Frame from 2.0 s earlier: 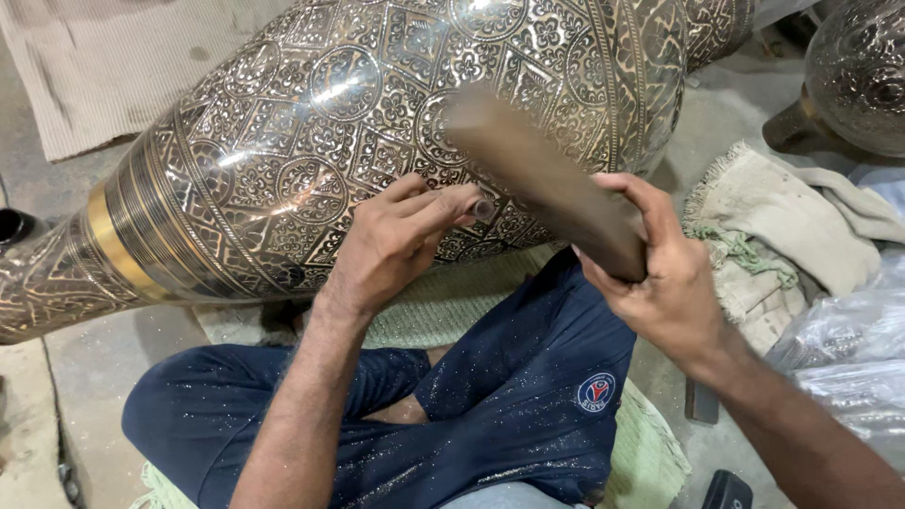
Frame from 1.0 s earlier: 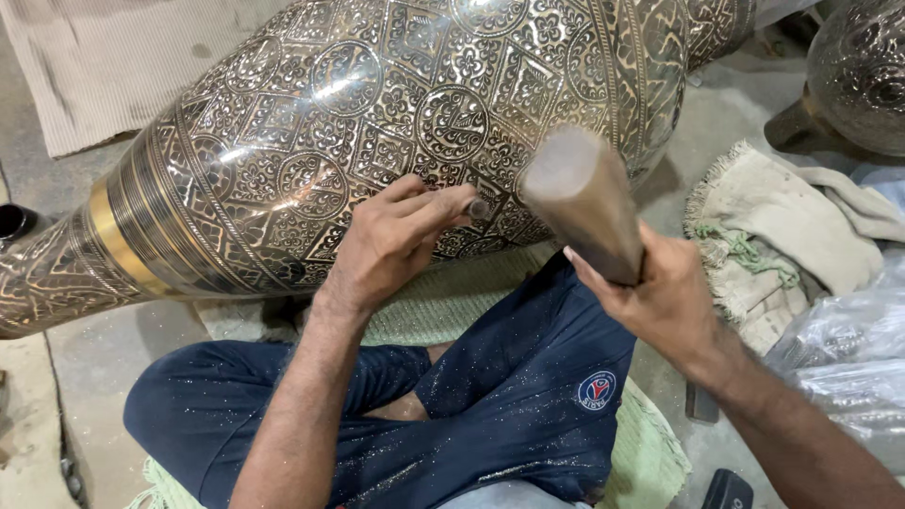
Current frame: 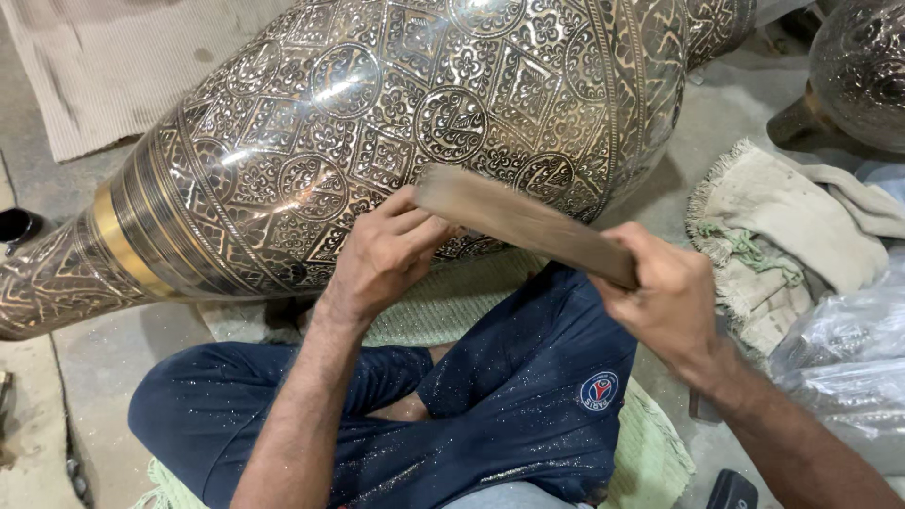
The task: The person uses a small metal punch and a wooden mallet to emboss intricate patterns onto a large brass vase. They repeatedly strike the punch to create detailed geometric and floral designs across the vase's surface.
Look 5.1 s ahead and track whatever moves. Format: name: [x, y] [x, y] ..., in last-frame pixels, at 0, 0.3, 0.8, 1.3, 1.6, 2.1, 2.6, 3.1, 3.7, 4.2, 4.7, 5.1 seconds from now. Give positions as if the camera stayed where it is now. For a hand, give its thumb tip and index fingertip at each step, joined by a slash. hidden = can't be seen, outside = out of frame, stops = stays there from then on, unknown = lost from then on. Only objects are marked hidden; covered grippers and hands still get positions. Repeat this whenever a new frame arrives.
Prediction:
wooden mallet stick: [529, 226] [616, 244] [745, 216] [615, 205] [521, 216] [502, 206] [442, 223] [463, 215] [484, 224] [460, 232] [485, 237] [496, 234]
small metal punch: [375, 202] [332, 198] [438, 182] [432, 202] [434, 200] [436, 197] [439, 194] hidden hidden hidden [460, 208] [461, 208]
left hand: [440, 233]/[456, 217] [372, 199]/[363, 182] [453, 189]/[426, 159] [456, 201]/[423, 174] [462, 208]/[443, 186] [460, 202]/[444, 179] [474, 201]/[451, 183] [462, 209]/[452, 189] [478, 214]/[458, 191] [485, 213]/[459, 192] [488, 215]/[471, 196] [489, 218]/[474, 199]
right hand: [580, 269]/[585, 248] [607, 286]/[624, 275] [661, 305]/[675, 296] [733, 279]/[728, 216] [678, 262]/[673, 175] [659, 200]/[668, 178] [638, 226]/[647, 185] [643, 204]/[667, 180] [640, 217]/[649, 195] [643, 243]/[650, 195] [651, 216]/[664, 203] [646, 203]/[663, 197]

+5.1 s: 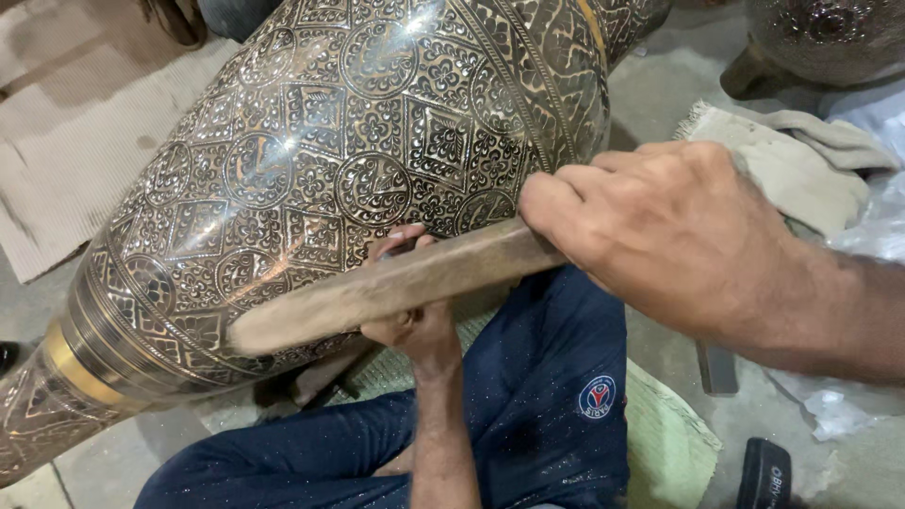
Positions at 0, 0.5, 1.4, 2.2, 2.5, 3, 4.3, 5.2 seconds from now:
wooden mallet stick: [424, 276] [337, 354] [449, 274] [419, 335] [451, 294] [405, 348] [737, 331] [488, 229]
small metal punch: [397, 249] [391, 259] hidden [399, 263] [405, 263] [396, 267] [128, 312] [205, 285]
left hand: [427, 251]/[408, 237] [430, 257]/[402, 239] [430, 250]/[411, 240] [431, 253]/[407, 241] [427, 265]/[410, 251] [432, 270]/[411, 249] [149, 323]/[135, 293] [211, 310]/[196, 273]
right hand: [566, 212]/[577, 205] [562, 237]/[555, 220] [582, 219]/[594, 212] [595, 240]/[586, 233] [591, 225]/[601, 224] [556, 231]/[566, 234] [654, 374]/[666, 374] [502, 353]/[511, 312]

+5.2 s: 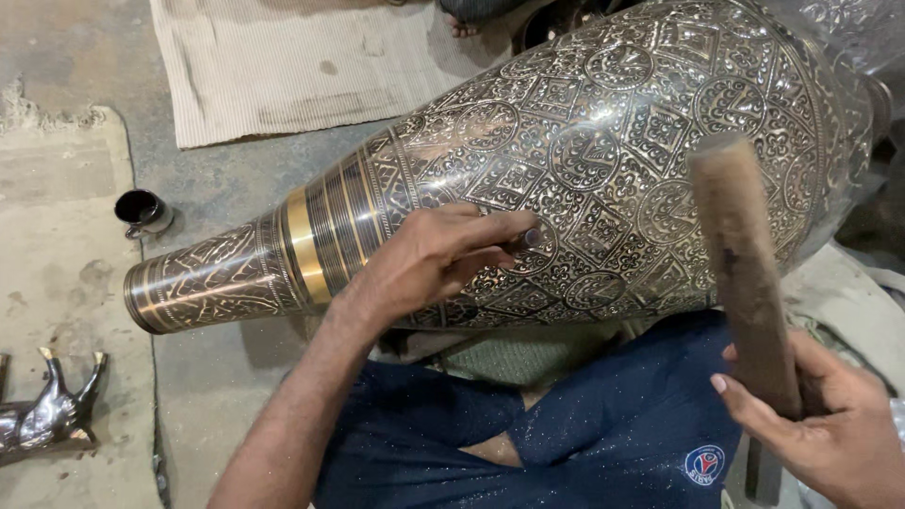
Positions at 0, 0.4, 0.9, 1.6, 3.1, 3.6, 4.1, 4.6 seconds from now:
wooden mallet stick: [749, 283] [712, 264] [681, 254] [680, 254] [606, 258] [601, 281] [603, 287] [584, 294]
small metal punch: [527, 238] [542, 242] [555, 242] [553, 246] [541, 266] [524, 272] hidden hidden
left hand: [508, 258]/[538, 225] [518, 256]/[550, 227] [525, 258]/[557, 229] [525, 262]/[549, 235] [500, 273]/[548, 246] [493, 273]/[534, 267] [501, 290]/[529, 269] [505, 287]/[515, 283]
right hand: [722, 389]/[739, 358] [707, 350]/[730, 306] [680, 331]/[689, 315] [670, 334]/[681, 319] [638, 335]/[652, 317] [636, 339]/[653, 326] [637, 345]/[649, 316] [632, 347]/[637, 311]

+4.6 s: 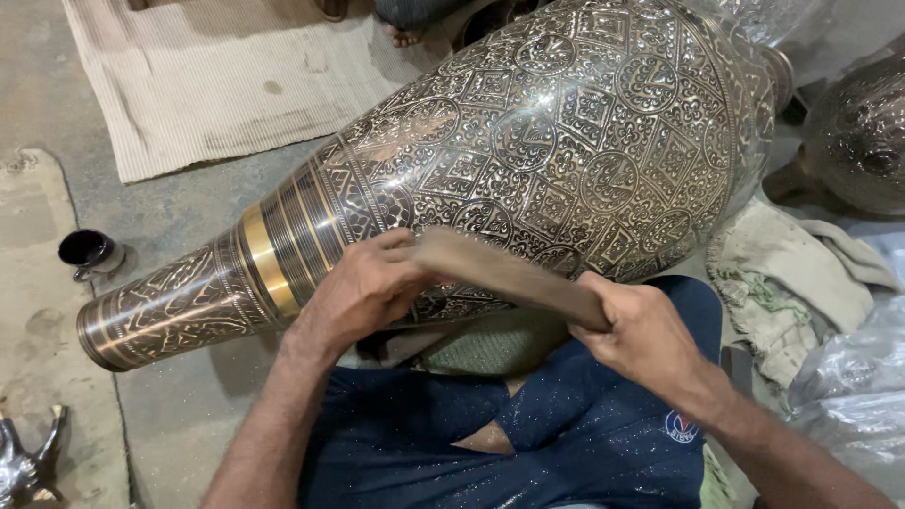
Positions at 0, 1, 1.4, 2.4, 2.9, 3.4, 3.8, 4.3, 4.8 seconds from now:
wooden mallet stick: [515, 277] [591, 293] [559, 290] [577, 202] [425, 199] [405, 213] [384, 226] [386, 236] [328, 275]
small metal punch: hidden [451, 276] [453, 276] [356, 247] [364, 283] hidden hidden hidden hidden
left hand: [440, 279]/[448, 274] [427, 288]/[444, 270] [423, 291]/[456, 262] [378, 250]/[335, 224] [379, 262]/[321, 252] [384, 262]/[358, 253] [385, 267]/[357, 257] [390, 274]/[374, 269] [386, 259]/[370, 256]
right hand: [563, 320]/[563, 286] [569, 318]/[575, 293] [577, 323]/[582, 294] [641, 273]/[642, 234] [570, 198]/[522, 131] [500, 153]/[497, 138] [461, 150]/[447, 133] [484, 169]/[459, 160] [451, 179]/[434, 163]

